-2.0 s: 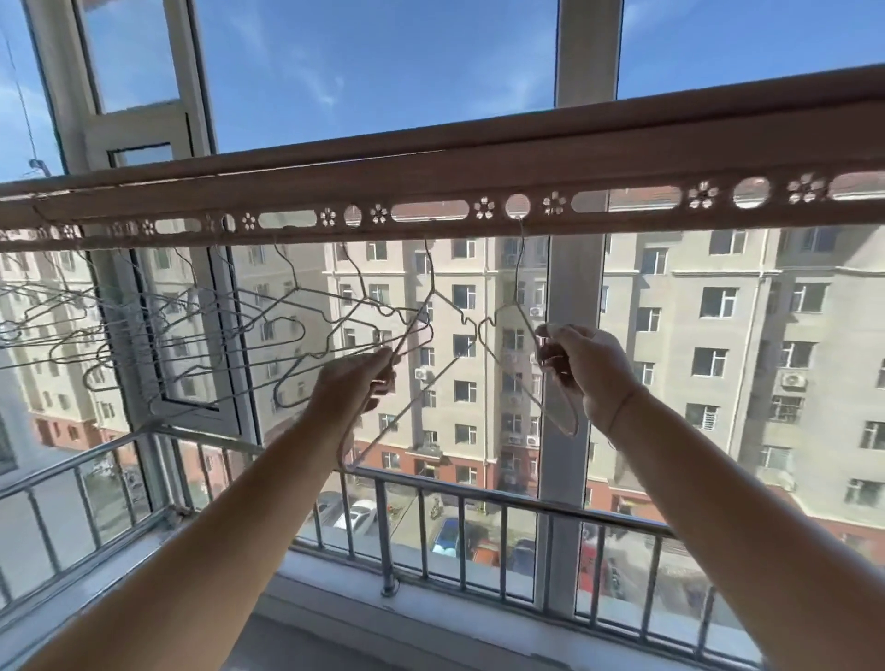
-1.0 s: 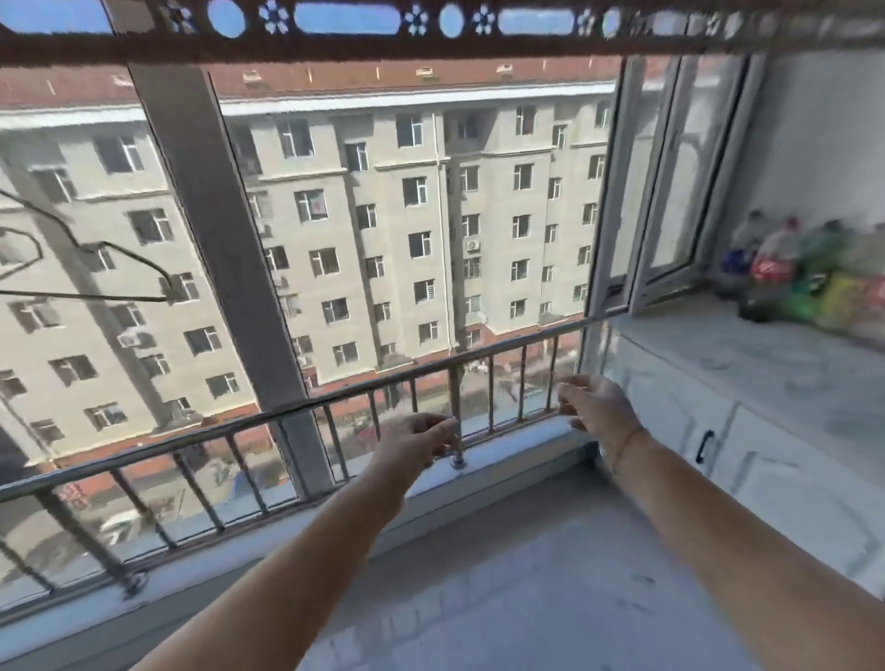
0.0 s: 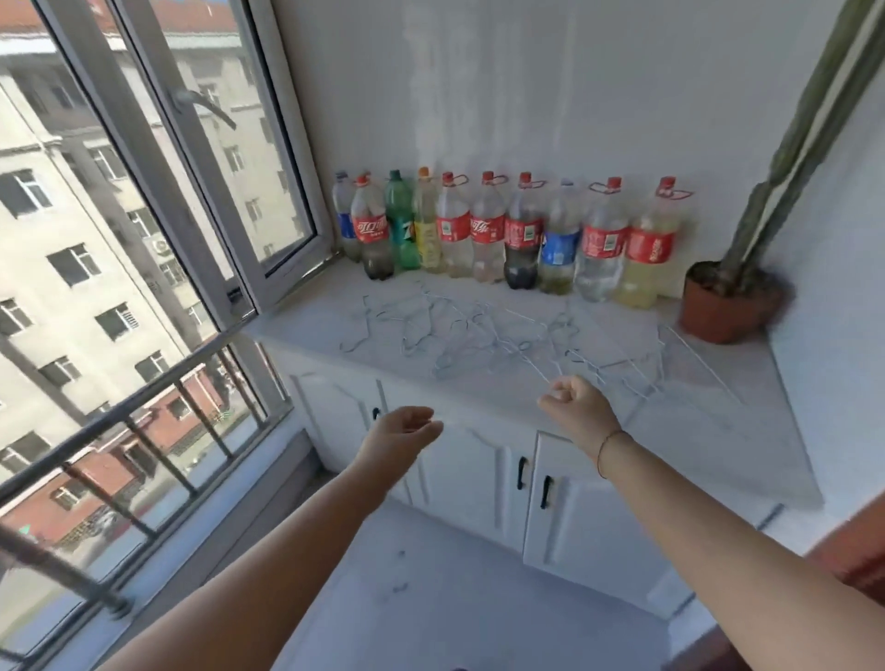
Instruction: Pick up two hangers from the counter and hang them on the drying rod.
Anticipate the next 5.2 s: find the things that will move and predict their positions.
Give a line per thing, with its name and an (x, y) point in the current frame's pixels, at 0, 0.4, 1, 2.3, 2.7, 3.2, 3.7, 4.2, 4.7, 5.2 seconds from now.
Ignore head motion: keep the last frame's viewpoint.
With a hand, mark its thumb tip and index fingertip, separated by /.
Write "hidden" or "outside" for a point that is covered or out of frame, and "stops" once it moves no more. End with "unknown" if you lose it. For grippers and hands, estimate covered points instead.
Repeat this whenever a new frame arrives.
light thin wire hanger: hidden (450, 326) (450, 326) (445, 312) (428, 308) (402, 296) (315, 306) (63, 452) hidden hidden
light blue wire hanger: hidden hidden (480, 337) (480, 337) (476, 340) (462, 281) (392, 278) (250, 348) outside hidden
left hand: (439, 421)/(433, 411) (467, 336)/(463, 332) (477, 317)/(472, 320) (441, 300)/(443, 300) (421, 303)/(424, 302) (394, 286)/(396, 286) (312, 285)/(313, 284) (47, 417)/(62, 410) unknown
right hand: (540, 398)/(547, 387) (542, 335)/(550, 329) (525, 320)/(532, 318) (505, 327)/(506, 326) (505, 329)/(503, 332) (477, 286)/(476, 285) (408, 278)/(403, 276) (254, 341)/(255, 338) outside unknown

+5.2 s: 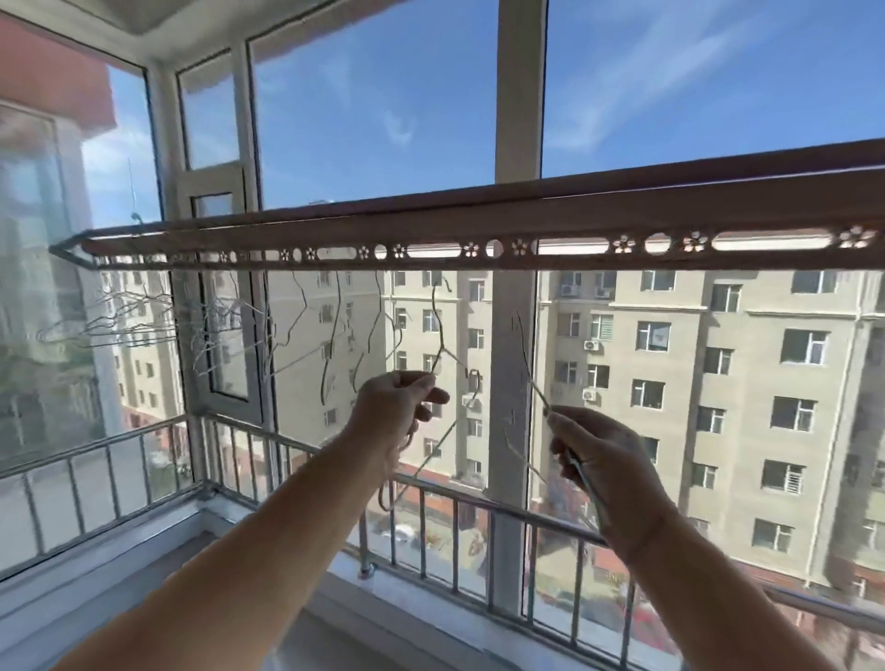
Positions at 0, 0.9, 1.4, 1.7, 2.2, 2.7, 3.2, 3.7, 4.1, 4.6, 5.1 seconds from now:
light thin wire hanger: (431, 401) (426, 336) (415, 345) (417, 346) (417, 346) hidden hidden hidden hidden hidden hidden
light blue wire hanger: (546, 443) (507, 349) (497, 357) (495, 353) (495, 353) hidden hidden hidden hidden hidden hidden
left hand: (429, 381)/(439, 379) (422, 315)/(428, 317) (408, 328)/(414, 335) (397, 388)/(402, 398) (530, 615)/(534, 582) outside unknown
right hand: (545, 418)/(537, 411) (502, 333)/(498, 328) (503, 342)/(493, 341) (525, 410)/(528, 405) (625, 604)/(673, 579) outside unknown

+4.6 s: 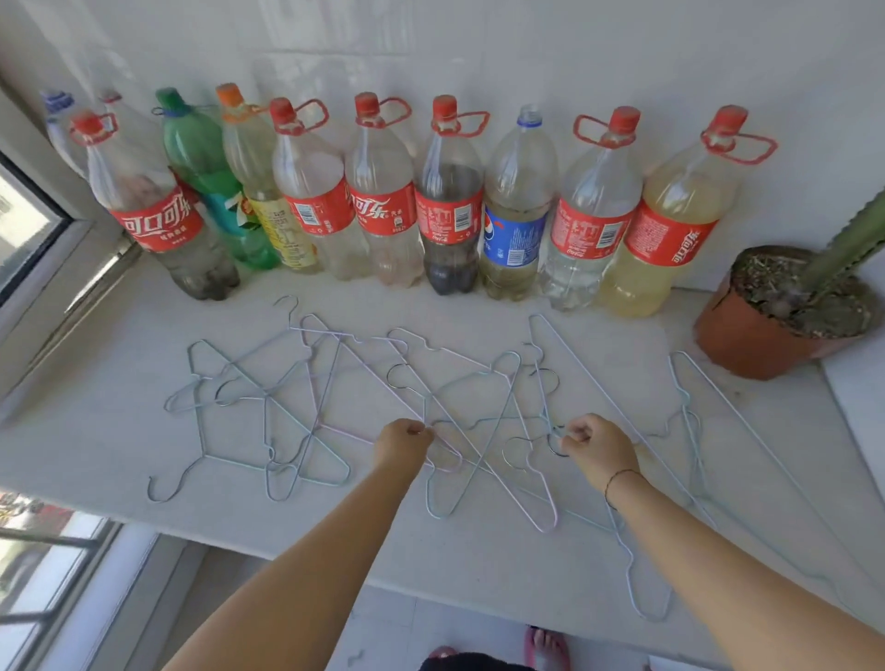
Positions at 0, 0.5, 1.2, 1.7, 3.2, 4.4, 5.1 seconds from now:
mint green wire hanger: (456, 422) (462, 422) (427, 411) (422, 388) (385, 400) outside hidden
pale lavender wire hanger: (602, 415) (596, 415) (606, 410) (652, 386) (522, 457) outside hidden
left hand: (432, 428)/(427, 433) (429, 427)/(429, 426) (424, 395)/(429, 388) (428, 363)/(432, 357) (382, 376)/(387, 378) outside unknown
right hand: (564, 442)/(565, 432) (571, 445)/(569, 439) (617, 381)/(613, 383) (623, 347)/(654, 391) (532, 409)/(530, 379) unknown

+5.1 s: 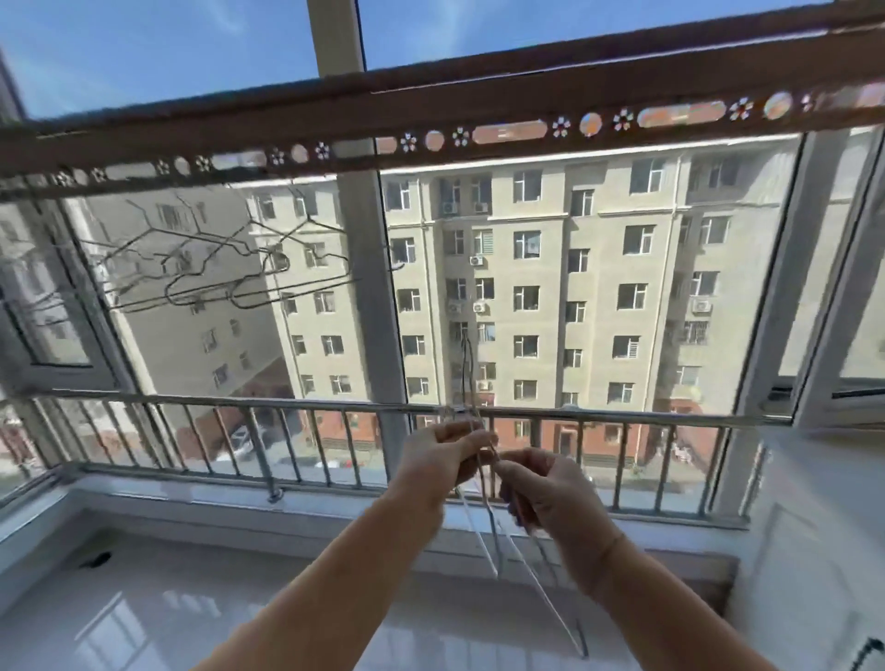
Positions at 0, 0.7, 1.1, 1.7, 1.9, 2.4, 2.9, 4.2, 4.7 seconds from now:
mint green wire hanger: (473, 463) (361, 282) (385, 261) (375, 248) (376, 251) (368, 264) stops
pale lavender wire hanger: (523, 533) (448, 298) (456, 261) (454, 255) (453, 257) (441, 269) (456, 258) stops
left hand: (493, 436)/(492, 430) (357, 246)/(365, 248) (377, 223)/(385, 224) (370, 208)/(378, 208) (372, 217)/(379, 218) (347, 236)/(354, 244) (398, 414)/(402, 413) outside outside
right hand: (495, 467)/(489, 471) (447, 262)/(440, 264) (456, 231)/(451, 235) (452, 230)/(448, 235) (451, 236)/(446, 241) (466, 236)/(449, 251) (506, 405)/(518, 390) outside outside

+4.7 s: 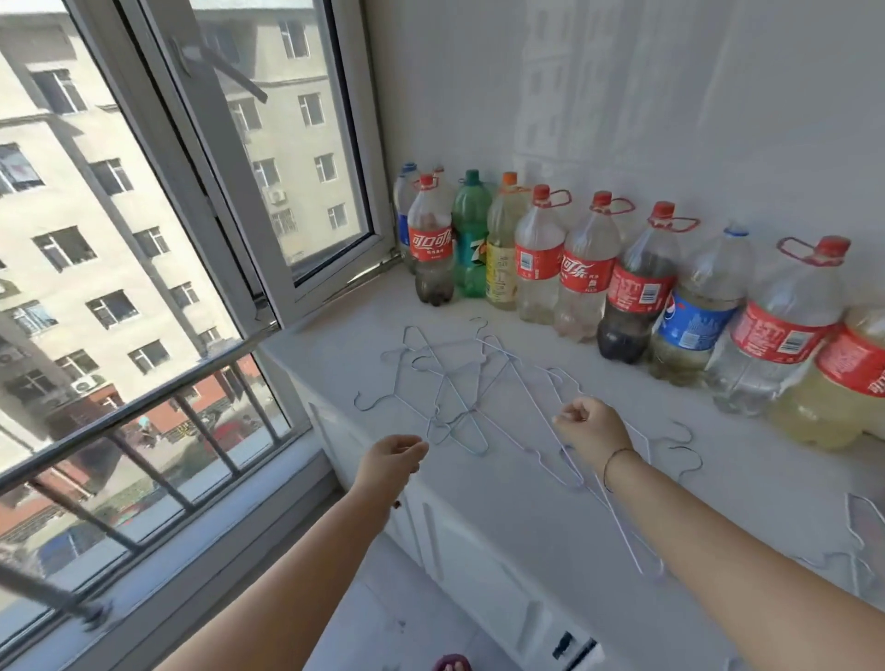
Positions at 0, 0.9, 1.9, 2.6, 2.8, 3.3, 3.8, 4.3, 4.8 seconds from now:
light blue wire hanger: (456, 394) (456, 394) (453, 381) (418, 402) (367, 442) outside hidden hidden hidden
pale lavender wire hanger: (477, 357) (476, 352) (489, 350) (499, 368) (449, 388) outside hidden hidden hidden
left hand: (423, 444)/(424, 442) (410, 401)/(410, 397) (441, 380)/(443, 375) (429, 395)/(428, 389) (372, 428)/(367, 420) outside unknown
right hand: (556, 420)/(558, 417) (493, 345)/(500, 344) (492, 326)/(489, 323) (478, 321)/(468, 318) (427, 341)/(413, 342) outside unknown

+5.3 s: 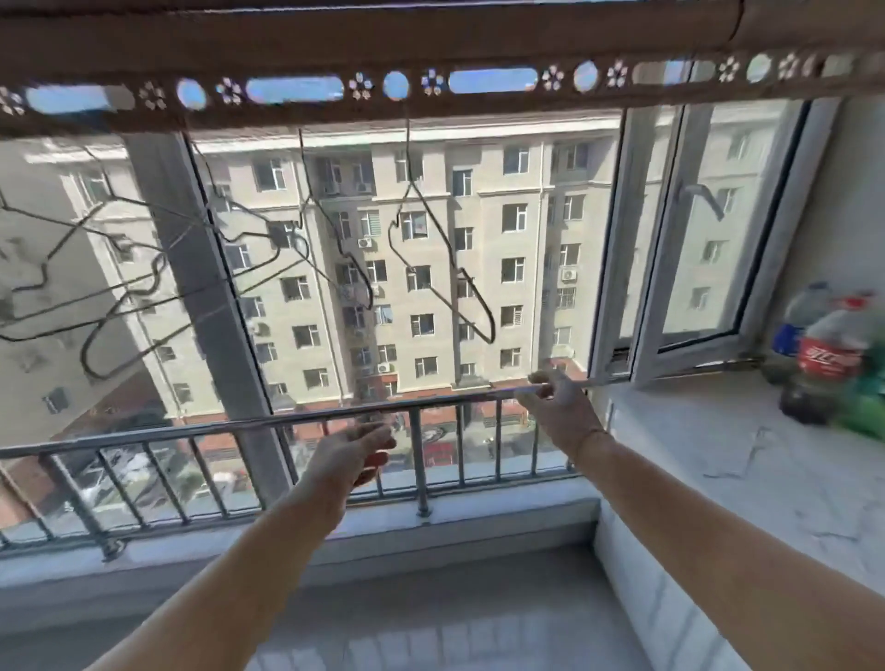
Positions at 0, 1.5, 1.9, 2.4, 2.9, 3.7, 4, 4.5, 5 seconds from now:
light blue wire hanger: (785, 504) (785, 504) (785, 504) (785, 503) (776, 480) (751, 454) (695, 446) (668, 337) (579, 265)
pink wire hanger: outside outside outside outside outside (843, 503) (856, 464) (746, 328) (658, 237)
left hand: (389, 433)/(394, 434) (804, 518)/(806, 526) (778, 492)/(773, 510) (771, 497)/(764, 507) (774, 454)/(777, 455) (772, 392)/(778, 388) (704, 368)/(702, 368) (682, 238)/(694, 236) (591, 162)/(595, 164)
right hand: (517, 386)/(526, 380) outside outside outside outside (881, 500)/(875, 503) (858, 432)/(849, 439) (753, 266)/(751, 272) (670, 183)/(666, 190)

